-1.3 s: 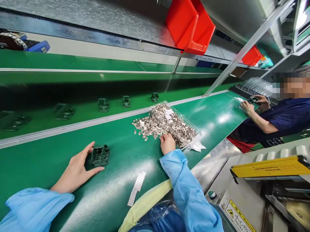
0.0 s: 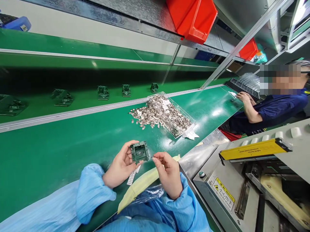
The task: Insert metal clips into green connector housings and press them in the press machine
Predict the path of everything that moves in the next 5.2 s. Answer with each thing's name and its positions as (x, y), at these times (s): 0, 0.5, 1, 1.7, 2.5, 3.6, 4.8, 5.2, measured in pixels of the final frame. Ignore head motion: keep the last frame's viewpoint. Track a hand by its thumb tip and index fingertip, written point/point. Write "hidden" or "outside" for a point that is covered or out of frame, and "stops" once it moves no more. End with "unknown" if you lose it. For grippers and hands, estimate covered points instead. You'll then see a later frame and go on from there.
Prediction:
green connector housing: (139, 152) (143, 158) (142, 162) (138, 156) (151, 158) (166, 172) (162, 158) (162, 165)
white sticker strip: (133, 175) (133, 175) (133, 175) (133, 175) (154, 175) hidden (154, 175) (154, 175)
left hand: (143, 161)/(138, 144) (143, 166)/(143, 150) (141, 163)/(143, 153) (140, 158)/(135, 149) (156, 164)/(151, 154) (166, 172)/(167, 164) (166, 163)/(161, 152) (163, 168)/(159, 157)
right hand: (155, 158)/(153, 159) (147, 161)/(152, 154) (146, 163)/(152, 157) (154, 185)/(152, 186) (164, 173)/(160, 177) (156, 184)/(151, 185) (156, 182)/(156, 185) (169, 171)/(168, 170)

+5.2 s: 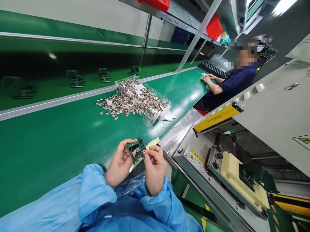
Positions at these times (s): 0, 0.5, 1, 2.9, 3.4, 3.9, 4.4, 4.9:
green connector housing: (137, 150) (137, 151) (197, 185) hidden hidden hidden hidden hidden
green connector housing: (252, 177) (252, 177) (252, 177) (166, 79) (126, 70) (131, 71) stops
green connector housing: (104, 75) (104, 75) (104, 75) (104, 75) (106, 70) (107, 66) (68, 149) (99, 139)
left hand: (138, 152)/(134, 143) (136, 154)/(132, 145) (184, 176)/(190, 157) (162, 89)/(160, 75) (130, 74)/(124, 65) (119, 73)/(108, 57) (81, 152)/(55, 124) (107, 147)/(94, 130)
right hand: (145, 153)/(143, 153) (138, 150)/(139, 152) (201, 212)/(209, 171) unknown

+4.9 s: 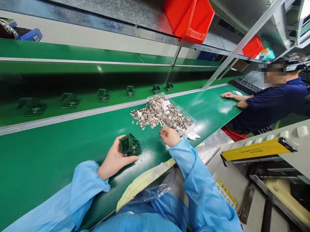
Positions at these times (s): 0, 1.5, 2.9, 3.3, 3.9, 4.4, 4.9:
green connector housing: (130, 146) (157, 172) (164, 169) (178, 173) (177, 172) (169, 170) (171, 178)
left hand: (137, 156)/(128, 138) (154, 181)/(155, 165) (161, 171)/(159, 159) (176, 174)/(172, 161) (167, 174)/(176, 166) (164, 169)/(161, 158) (163, 178)/(165, 167)
right hand: (162, 136)/(159, 135) (159, 175)/(159, 178) (170, 182)/(167, 181) (162, 179)/(156, 180) (158, 180)/(155, 181) (177, 182)/(172, 176) (169, 177)/(168, 178)

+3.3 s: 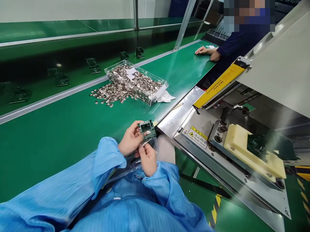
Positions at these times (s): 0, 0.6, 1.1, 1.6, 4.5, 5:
green connector housing: (264, 146) (264, 146) (264, 146) (264, 146) (115, 52) (118, 53)
green connector housing: (147, 131) (151, 132) (132, 130) (134, 135) hidden hidden
left hand: (149, 134)/(145, 124) (143, 137)/(150, 127) (133, 133)/(130, 124) (133, 141)/(133, 130) (118, 61)/(113, 55) (94, 66)/(88, 60)
right hand: (138, 143)/(135, 147) (139, 147)/(138, 149) (150, 139)/(145, 137) (139, 137)/(137, 138) unknown

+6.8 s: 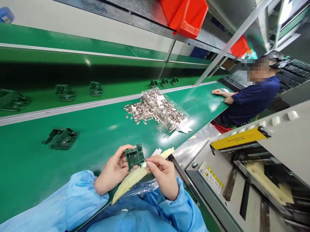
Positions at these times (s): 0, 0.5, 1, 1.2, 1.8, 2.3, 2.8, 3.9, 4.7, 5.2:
green connector housing: (135, 157) (142, 162) (143, 165) (143, 166) (142, 170) (142, 155) (165, 154) (166, 160) (153, 164) (154, 167)
left hand: (138, 166)/(133, 149) (141, 168)/(140, 154) (141, 168)/(140, 157) (141, 169)/(141, 158) (141, 173)/(140, 163) (147, 163)/(143, 151) (167, 160)/(164, 149) (165, 166)/(167, 155) (154, 170)/(149, 157) (152, 173)/(148, 161)
right hand: (147, 163)/(145, 162) (145, 162)/(150, 161) (146, 165)/(150, 163) (147, 168)/(148, 167) (146, 170)/(149, 171) (161, 178)/(159, 177) (155, 168)/(156, 168) (152, 169)/(150, 165) (159, 171)/(158, 170) (155, 167)/(157, 166)

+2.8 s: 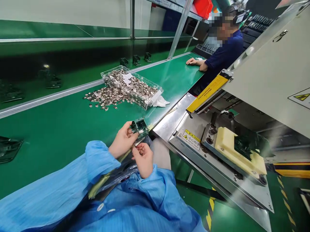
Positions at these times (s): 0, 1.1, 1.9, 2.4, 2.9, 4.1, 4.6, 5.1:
green connector housing: (246, 144) (246, 144) (246, 144) (246, 144) (246, 144) (176, 145) (178, 144) (102, 44)
green connector housing: (139, 130) (145, 136) (122, 142) (123, 145) (146, 155) (254, 149) hidden hidden
left hand: (142, 134)/(138, 126) (141, 141)/(142, 130) (123, 147)/(118, 137) (120, 151)/(116, 141) (146, 161)/(142, 147) (180, 152)/(181, 133) (174, 151)/(181, 136) (109, 55)/(102, 43)
right hand: (132, 147)/(135, 147) (133, 149)/(130, 147) (130, 147)/(129, 147) (125, 144)/(129, 143) (150, 157)/(157, 144) (257, 154)/(267, 137) unknown

